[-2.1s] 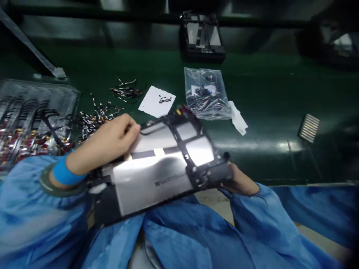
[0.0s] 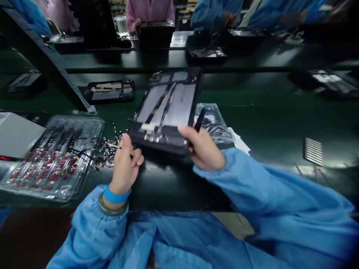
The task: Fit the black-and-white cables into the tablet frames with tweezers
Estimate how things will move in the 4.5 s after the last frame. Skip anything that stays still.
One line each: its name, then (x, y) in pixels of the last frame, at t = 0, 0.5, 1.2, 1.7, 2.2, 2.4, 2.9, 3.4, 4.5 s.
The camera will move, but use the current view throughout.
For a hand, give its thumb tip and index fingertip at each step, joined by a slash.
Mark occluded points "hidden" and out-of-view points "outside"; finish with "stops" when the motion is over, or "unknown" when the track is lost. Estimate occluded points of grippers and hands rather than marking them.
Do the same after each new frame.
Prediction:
black tablet frame with silver panel: (167, 108) (166, 188) (173, 185) (171, 185) (174, 186) stops
black tweezers: (200, 120) (275, 148) (233, 140) (233, 140) (212, 145) (195, 148) (185, 151) (194, 143) hidden
long black ribbon cable with pale tip: (99, 155) (117, 157) (118, 154) (117, 155) (142, 163) (145, 167) (143, 169) (144, 163) (158, 162)
left hand: (127, 131)/(134, 140) (139, 161)/(134, 154) (140, 154)/(138, 157) (137, 154)/(138, 158) (170, 170)/(166, 158) (179, 177)/(173, 163) (176, 177)/(171, 169) (155, 160)/(156, 164) (167, 176)/(170, 177)
right hand: (175, 120)/(182, 131) (279, 135)/(249, 144) (217, 137)/(218, 137) (217, 137)/(218, 138) (198, 145)/(196, 149) (182, 150)/(180, 154) (177, 147)/(176, 156) (176, 145)/(180, 147) (167, 170)/(160, 166)

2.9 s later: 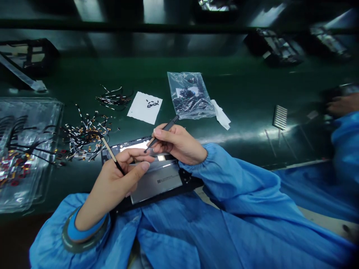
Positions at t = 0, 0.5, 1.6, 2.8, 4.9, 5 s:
black tweezers: (163, 133) (174, 122) hidden (142, 145) (155, 157) (155, 157)
long black ribbon cable with pale tip: (116, 161) (116, 154) (135, 148) (139, 174) (148, 171) (148, 171)
left hand: (153, 165)/(149, 155) (127, 150)/(131, 153) (144, 164)/(149, 164) (120, 144)/(117, 141) (108, 170)/(113, 151) (133, 159)/(142, 147)
right hand: (151, 130)/(153, 139) (152, 127)/(158, 128) (143, 158)/(136, 154) (141, 141)/(139, 143) (160, 143)/(155, 143) (159, 143)/(154, 143)

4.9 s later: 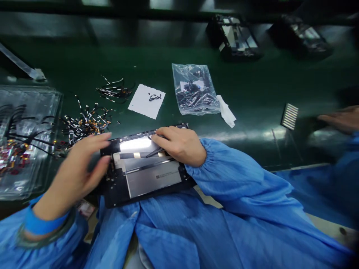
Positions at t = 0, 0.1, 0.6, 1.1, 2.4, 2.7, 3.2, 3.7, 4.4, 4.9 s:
black tablet frame with silver panel: (147, 166) (148, 164) (152, 163) (153, 161) (77, 105) (94, 122) (94, 119) (165, 155) (133, 41) (92, 31)
black tweezers: (154, 152) (154, 152) (167, 152) hidden (212, 152) (207, 152) (206, 151) hidden hidden hidden
long black ribbon cable with pale tip: (145, 168) (145, 168) (145, 168) (145, 168) hidden hidden hidden (30, 185) hidden hidden
black foam pad: hidden hidden hidden hidden (157, 166) (163, 165) (164, 164) hidden hidden hidden
left hand: (106, 163)/(111, 144) (132, 153)/(141, 141) (136, 147)/(150, 139) (137, 146)/(150, 139) (121, 117)/(123, 140) (139, 144)/(132, 163) (137, 142)/(132, 163) unknown
right hand: (160, 138)/(154, 138) (159, 137)/(154, 138) (170, 141)/(161, 139) (171, 139)/(164, 136) (196, 150)/(190, 150) (191, 159)/(177, 148) (190, 160)/(176, 149) (213, 137)/(185, 140) (181, 45)/(176, 55) unknown

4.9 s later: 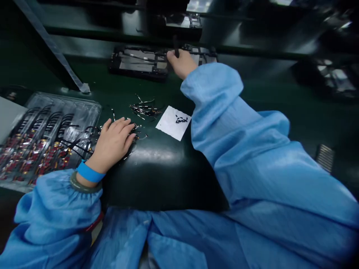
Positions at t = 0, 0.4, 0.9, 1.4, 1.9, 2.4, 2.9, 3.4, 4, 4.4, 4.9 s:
black tablet frame with silver panel: (141, 73) (102, 64) stops
black tweezers: hidden (139, 125) (136, 123) (159, 99) (166, 109) (182, 111) (180, 115) (190, 110) (201, 105) (213, 101) (238, 104)
white paper square: (174, 123) (174, 123) (174, 123) (174, 123) (174, 123) (174, 123) (171, 123) (174, 122) (181, 105) (191, 104) (205, 140)
small black-and-white cable: hidden hidden hidden hidden (147, 132) (148, 151) (154, 149) (158, 146) stops
left hand: (134, 136)/(134, 126) (138, 138)/(130, 123) (137, 138)/(130, 124) (137, 138)/(127, 120) (137, 137)/(129, 121) (137, 135)/(132, 122) (150, 156)/(155, 151) (157, 164)/(162, 156) stops

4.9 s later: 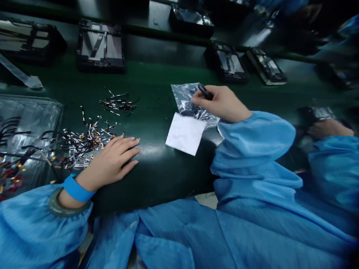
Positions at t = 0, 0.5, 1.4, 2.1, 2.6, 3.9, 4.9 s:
black tweezers: (205, 93) (176, 107) (145, 146) (146, 160) (150, 153) (157, 109) (143, 137)
small black-and-white cable: (138, 140) (138, 141) (138, 143) (139, 143) (139, 141) (139, 125) (139, 125)
left hand: (136, 161)/(140, 152) (135, 161)/(139, 154) (137, 163)/(140, 154) (137, 162)/(140, 153) (137, 162)/(140, 153) (105, 141)/(106, 145) (116, 157)/(120, 150)
right hand: (189, 101)/(190, 102) (171, 112)/(169, 110) (142, 141)/(138, 140) (144, 147)/(139, 142) (151, 146)/(140, 137) (154, 113)/(152, 112) (141, 138)/(142, 136)

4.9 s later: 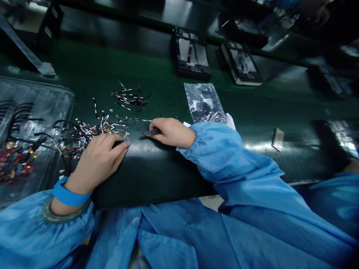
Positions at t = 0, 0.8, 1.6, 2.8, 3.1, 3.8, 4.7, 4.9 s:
black tweezers: (151, 133) (147, 136) (138, 138) (158, 103) (149, 130) (139, 136) (137, 146) (136, 139)
right hand: (149, 134)/(150, 132) (147, 137)/(145, 136) (133, 134)/(131, 130) (155, 109)/(155, 110) (144, 136)/(147, 136) (139, 135)/(136, 136) (135, 138)/(124, 137) (132, 136)/(123, 132)

